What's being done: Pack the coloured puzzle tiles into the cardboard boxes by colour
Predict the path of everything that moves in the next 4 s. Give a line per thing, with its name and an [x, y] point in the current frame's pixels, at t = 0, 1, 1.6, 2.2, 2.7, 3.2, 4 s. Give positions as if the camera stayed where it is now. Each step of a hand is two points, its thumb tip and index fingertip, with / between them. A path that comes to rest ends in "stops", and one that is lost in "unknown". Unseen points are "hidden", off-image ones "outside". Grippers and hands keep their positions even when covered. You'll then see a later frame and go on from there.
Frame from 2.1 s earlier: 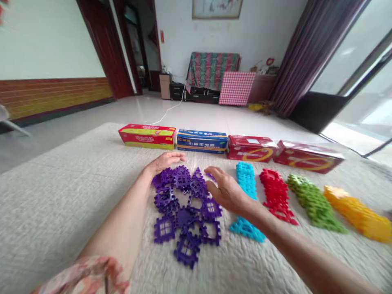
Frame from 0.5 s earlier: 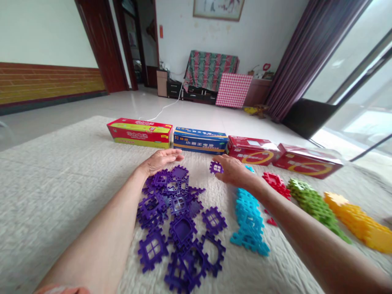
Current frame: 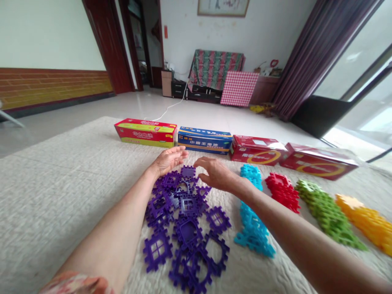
solid purple square tile: [188, 172] [199, 165] [220, 171] [221, 172] [221, 172] hidden hidden
purple cut-out square tile: hidden [173, 178] [173, 178] [173, 178] [184, 165] [200, 170] [223, 165]
right hand: [202, 174]/[194, 168] [200, 171]/[194, 162] [222, 180]/[215, 166] [184, 182]/[177, 175] [187, 165]/[187, 169] [200, 166]/[199, 162] [223, 168]/[216, 156]

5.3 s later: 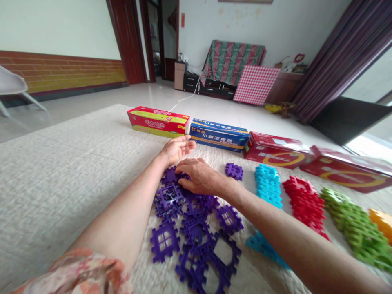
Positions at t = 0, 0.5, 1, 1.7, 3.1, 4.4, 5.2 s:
solid purple square tile: [173, 175] [201, 157] [207, 164] [234, 166] [239, 170] stops
purple window tile: [229, 218] [229, 218] [229, 218] [229, 218] [229, 219] [237, 204] [241, 208]
left hand: [188, 143]/[190, 136] [188, 144]/[190, 137] [189, 144]/[191, 138] [190, 144]/[191, 138] [239, 223]/[238, 218] [237, 202]/[244, 192] [236, 214]/[244, 201]
right hand: [181, 181]/[178, 177] [208, 151]/[204, 153] [209, 169]/[203, 162] [238, 171]/[230, 163] [315, 257]/[292, 240] [310, 229]/[288, 215] [300, 227]/[282, 214]

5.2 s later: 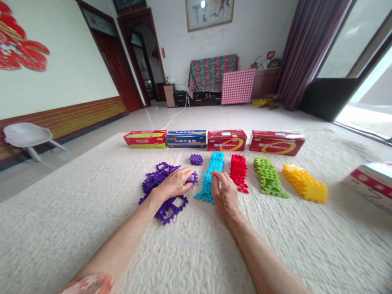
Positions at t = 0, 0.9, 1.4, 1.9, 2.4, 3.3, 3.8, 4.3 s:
purple window tile: [191, 178] [196, 156] [195, 157] [195, 157] [195, 157] [195, 157] [195, 157] hidden
purple tile with arched opening: [178, 202] [178, 202] [178, 202] [180, 202] [188, 176] [190, 184] [187, 170] [197, 152]
left hand: [190, 183]/[196, 175] [193, 159]/[199, 150] [183, 190]/[185, 189] [182, 204]/[182, 200] [187, 178]/[187, 178] [186, 189]/[196, 184] [184, 175]/[192, 166] [195, 159]/[198, 152]

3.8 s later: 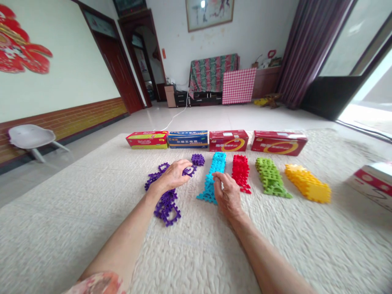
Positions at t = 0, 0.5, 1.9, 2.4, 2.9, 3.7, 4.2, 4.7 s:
purple tile with arched opening: [189, 171] [199, 153] [197, 156] [197, 156] [197, 156] [197, 156] hidden hidden
solid purple square tile: hidden hidden [174, 171] [184, 178] [183, 187] [186, 187] [196, 154] [198, 154]
left hand: [187, 175]/[194, 166] [197, 159]/[200, 152] [175, 178]/[178, 166] [182, 176]/[189, 173] [180, 182]/[187, 179] [178, 191]/[190, 185] [191, 159]/[197, 153] [194, 156]/[200, 148]

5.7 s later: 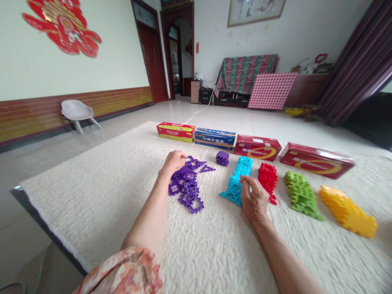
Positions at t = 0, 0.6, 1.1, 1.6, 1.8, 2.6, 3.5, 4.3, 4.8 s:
purple tile with round opening: [195, 204] [195, 204] [195, 204] [202, 202] [204, 200] [204, 199] [205, 199] [204, 191] [207, 188]
left hand: [183, 160]/[188, 158] [196, 170]/[202, 170] [197, 197]/[200, 185] [203, 192]/[202, 183] [203, 190]/[203, 181] [191, 183]/[194, 178] [203, 171]/[210, 169] [196, 189]/[207, 186] [206, 188]/[208, 188]
right hand: [244, 181]/[239, 179] [245, 182]/[239, 179] [242, 186]/[236, 181] [208, 206]/[203, 199] [204, 209]/[202, 198] [206, 208]/[203, 201] [207, 208]/[204, 203] [211, 197]/[205, 198] [227, 193]/[219, 184]

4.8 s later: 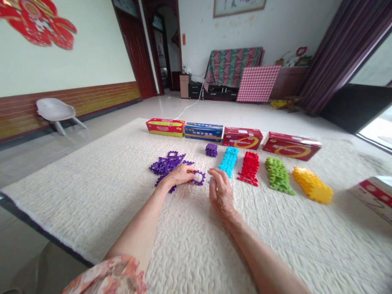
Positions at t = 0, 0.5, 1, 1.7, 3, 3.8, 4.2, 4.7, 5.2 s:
purple tile with round opening: [198, 177] [196, 176] [201, 167] [210, 152] [211, 147] stops
purple open-frame tile: [173, 154] [173, 154] [173, 154] [173, 154] [173, 154] [173, 154] [173, 154] [176, 153] [209, 156]
left hand: [197, 178]/[199, 177] [197, 176]/[197, 170] [199, 171]/[205, 165] [207, 158]/[212, 151] [209, 154]/[208, 143] [207, 154]/[206, 144] [199, 150]/[201, 144] [182, 154]/[181, 151] [205, 156]/[205, 160]
right hand: [214, 179]/[208, 172] [226, 175]/[222, 172] [220, 177]/[217, 173] stops

